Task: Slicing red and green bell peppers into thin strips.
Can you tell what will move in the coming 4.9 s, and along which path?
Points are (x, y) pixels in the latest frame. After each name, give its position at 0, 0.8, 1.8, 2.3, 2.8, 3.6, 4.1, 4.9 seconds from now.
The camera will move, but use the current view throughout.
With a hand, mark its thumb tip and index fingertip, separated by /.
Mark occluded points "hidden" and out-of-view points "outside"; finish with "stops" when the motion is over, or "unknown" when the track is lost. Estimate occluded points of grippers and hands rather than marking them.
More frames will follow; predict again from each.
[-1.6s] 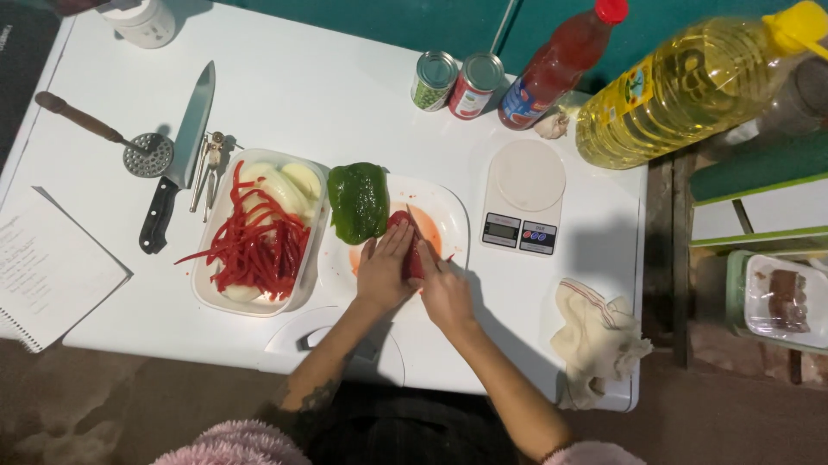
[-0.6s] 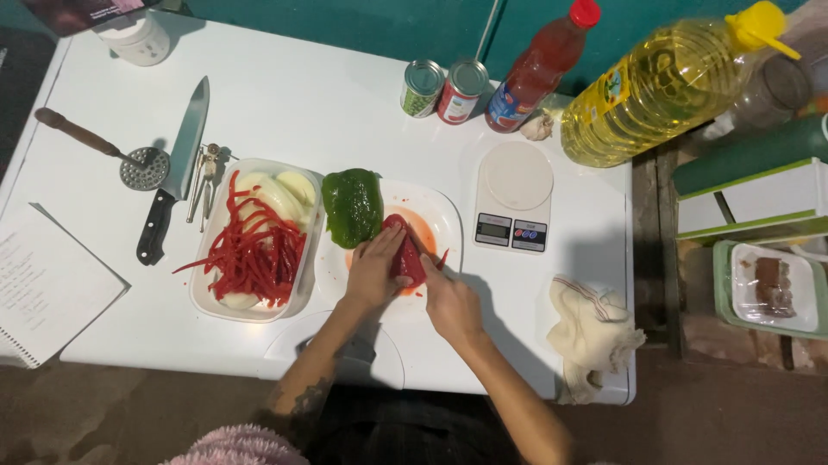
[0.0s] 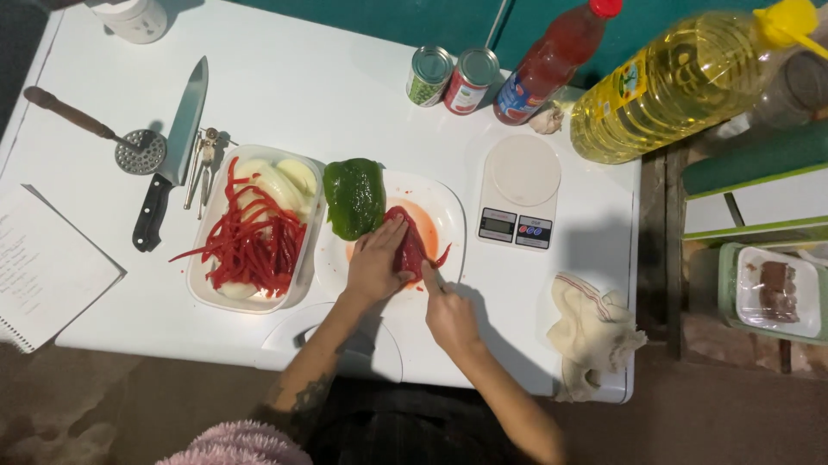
small kitchen knife: (426, 262) (439, 300) (415, 243) (419, 246) (431, 279) (414, 239) (416, 244) (434, 292)
right hand: (439, 297)/(430, 261) (462, 335)/(447, 305) (407, 270)/(415, 236) (436, 291)/(427, 256) (455, 333)/(441, 294) (427, 276)/(420, 244) (417, 275)/(417, 239) (455, 344)/(441, 301)

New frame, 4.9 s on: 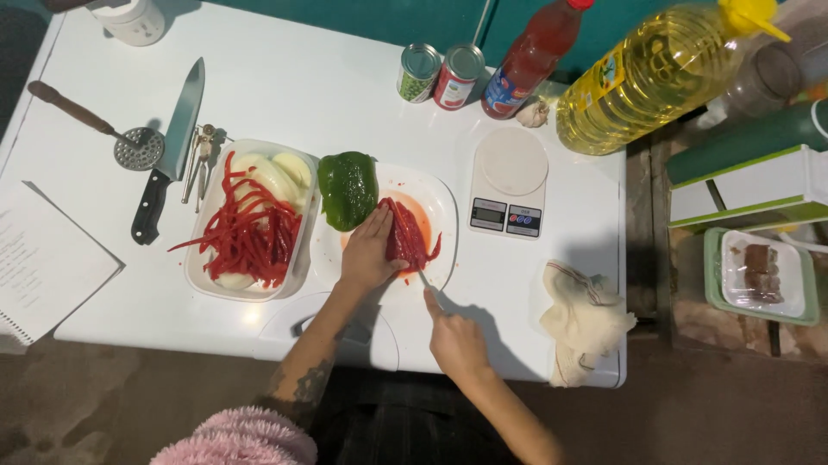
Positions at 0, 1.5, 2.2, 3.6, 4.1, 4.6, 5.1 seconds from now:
small kitchen knife: (424, 283) (398, 236) (425, 290) (419, 290) (420, 292) (423, 283) (437, 285)
left hand: (405, 269)/(385, 209) (394, 261)/(382, 214) (398, 262)/(383, 214) (399, 263)/(380, 214) (397, 264)/(379, 217) (407, 268)/(401, 235) (403, 255)/(399, 230)
right hand: (446, 332)/(432, 291) (415, 272)/(403, 236) (447, 324)/(433, 292) (442, 335)/(428, 291) (442, 335)/(427, 297) (440, 331)/(430, 288) (448, 318)/(440, 287)

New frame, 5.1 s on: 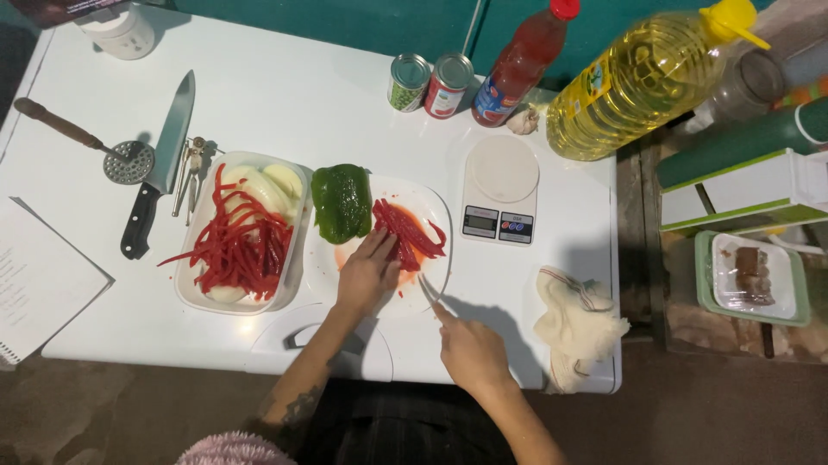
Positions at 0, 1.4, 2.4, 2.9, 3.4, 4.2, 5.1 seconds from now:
small kitchen knife: (431, 296) (419, 294) (409, 279) (399, 256) (399, 266) (386, 238) (385, 246)
left hand: (396, 266)/(392, 240) (392, 260)/(379, 226) (391, 262)/(376, 227) (382, 262)/(377, 233) stops
right hand: (442, 329)/(434, 298) (443, 342)/(429, 300) (432, 323)/(418, 284) (410, 288)/(401, 256) (421, 303)/(406, 266) (400, 270)/(390, 243) (403, 280)/(390, 247)

